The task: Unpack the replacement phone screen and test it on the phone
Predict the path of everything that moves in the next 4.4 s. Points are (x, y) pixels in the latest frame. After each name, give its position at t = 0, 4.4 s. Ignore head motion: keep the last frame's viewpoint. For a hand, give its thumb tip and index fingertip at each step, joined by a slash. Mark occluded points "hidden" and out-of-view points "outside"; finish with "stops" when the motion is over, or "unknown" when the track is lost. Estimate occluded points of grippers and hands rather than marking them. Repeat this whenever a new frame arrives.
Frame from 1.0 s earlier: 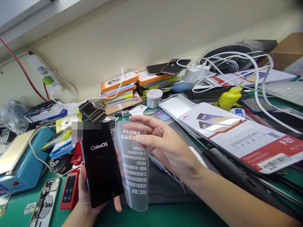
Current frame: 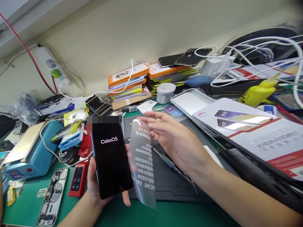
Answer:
smartphone with open back and new screen: (111, 158) (149, 165)
left hand: (92, 157)/(126, 145) (138, 179)/(126, 148)
right hand: (146, 120)/(147, 115) (150, 124)/(144, 131)

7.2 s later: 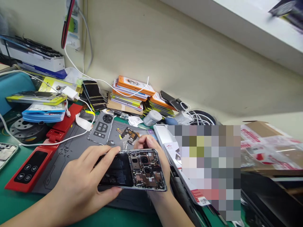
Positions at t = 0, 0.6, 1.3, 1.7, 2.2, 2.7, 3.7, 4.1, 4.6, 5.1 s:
smartphone with open back and new screen: (133, 169) (133, 169) (134, 169) (134, 168) (103, 158) (97, 151) (86, 143) (88, 143) (87, 141) (90, 144)
clear protective film with printed text: hidden hidden hidden (129, 141) (128, 185) (119, 180) (112, 174) (113, 174) (111, 172) (116, 174)
slim precision screwdriver: hidden hidden hidden hidden (138, 171) (138, 171) (138, 171) (145, 182) (157, 190) (161, 193)
left hand: (111, 176)/(118, 149) (111, 175)/(118, 149) (112, 176)/(118, 148) (113, 180)/(116, 147) (94, 173)/(116, 144) (79, 145)/(114, 141) (61, 130)/(101, 132) (60, 132)/(103, 132) (60, 128)/(102, 131) (70, 134)/(105, 132)

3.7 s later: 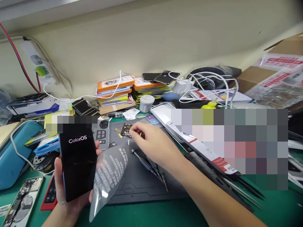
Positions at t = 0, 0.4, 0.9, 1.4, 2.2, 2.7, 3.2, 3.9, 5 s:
smartphone with open back and new screen: (79, 159) (81, 159) (80, 157) (80, 159) (92, 156) (93, 160) (93, 163) (96, 162) (98, 165)
clear protective film with printed text: (110, 177) (110, 176) (109, 175) (111, 175) (124, 161) (121, 165) (123, 167) (126, 164) (126, 172)
slim precision screwdriver: (151, 167) (155, 173) (169, 177) (171, 179) hidden hidden hidden hidden hidden
left hand: (54, 158)/(92, 144) (55, 159)/(94, 144) (54, 156)/(93, 143) (59, 159)/(94, 144) (73, 155)/(106, 144) (73, 157)/(108, 149) (72, 159)/(108, 150) (83, 157)/(105, 155) (78, 161)/(113, 154)
right hand: (131, 132)/(133, 138) (140, 153)/(138, 152) (145, 152)/(146, 149) (139, 150)/(136, 150) (124, 141)/(122, 139) (123, 131)/(126, 138) (122, 133)/(127, 140) (131, 126)/(135, 134) (129, 126)/(127, 134)

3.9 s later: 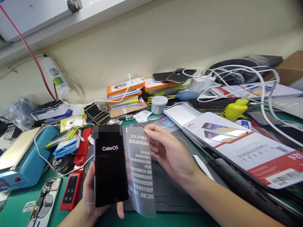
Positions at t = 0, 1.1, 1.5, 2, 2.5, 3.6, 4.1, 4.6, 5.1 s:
clear protective film with printed text: (140, 169) (141, 177) (138, 175) (134, 170) (135, 170) (136, 173) (138, 180) (138, 179) (140, 188)
left hand: (97, 160)/(119, 159) (93, 164)/(126, 158) (94, 165)/(125, 157) (96, 159)/(123, 151) (96, 160)/(123, 151) (98, 165)/(123, 154) (95, 167)/(125, 157) (94, 168)/(124, 157) (98, 166)/(124, 162)
right hand: (144, 129)/(148, 137) (142, 129)/(140, 138) (143, 130)/(141, 137) (142, 132)/(142, 139) (140, 133)/(142, 140) (134, 137)/(140, 153) (135, 138)/(139, 154) (136, 138)/(134, 145) (139, 137)/(123, 145)

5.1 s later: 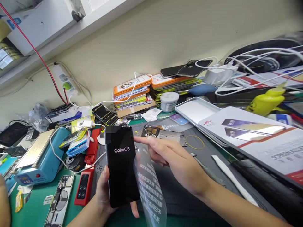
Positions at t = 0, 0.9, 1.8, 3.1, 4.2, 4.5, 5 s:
smartphone with open back and new screen: (122, 167) (123, 169) (123, 172) (138, 179) (129, 176) (126, 177) (126, 176)
clear protective film with printed text: (150, 187) (148, 187) (151, 183) (163, 200) (158, 186) (157, 181) (157, 179)
left hand: (108, 165)/(132, 161) (108, 168)/(136, 161) (107, 175)/(137, 161) (124, 186)/(147, 174) (112, 182)/(142, 170) (107, 184)/(143, 166) (108, 181)/(141, 164)
right hand: (147, 136)/(132, 144) (151, 140)/(165, 169) (152, 142)/(135, 136) (148, 172)/(130, 150) (158, 154)/(139, 139) (163, 146)/(144, 134) (170, 156)/(166, 167)

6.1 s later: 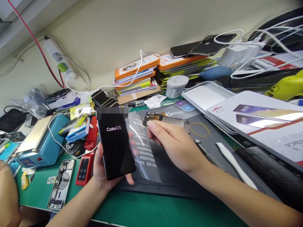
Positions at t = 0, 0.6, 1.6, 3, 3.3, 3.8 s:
smartphone with open back and new screen: (116, 144) (119, 147) (97, 138) (116, 141) (129, 139) (122, 139)
clear protective film with printed text: (143, 148) (147, 151) (124, 134) (130, 142) hidden hidden
left hand: (100, 141)/(127, 133) (102, 145)/(129, 135) (79, 141)/(102, 122) (115, 147)/(123, 134) (135, 159)/(125, 135) (123, 152)/(119, 133)
right hand: (148, 122)/(155, 141) (149, 119)/(156, 137) (154, 122)/(154, 129) (149, 142)/(148, 144) (147, 145)/(147, 146) (145, 146)/(146, 145)

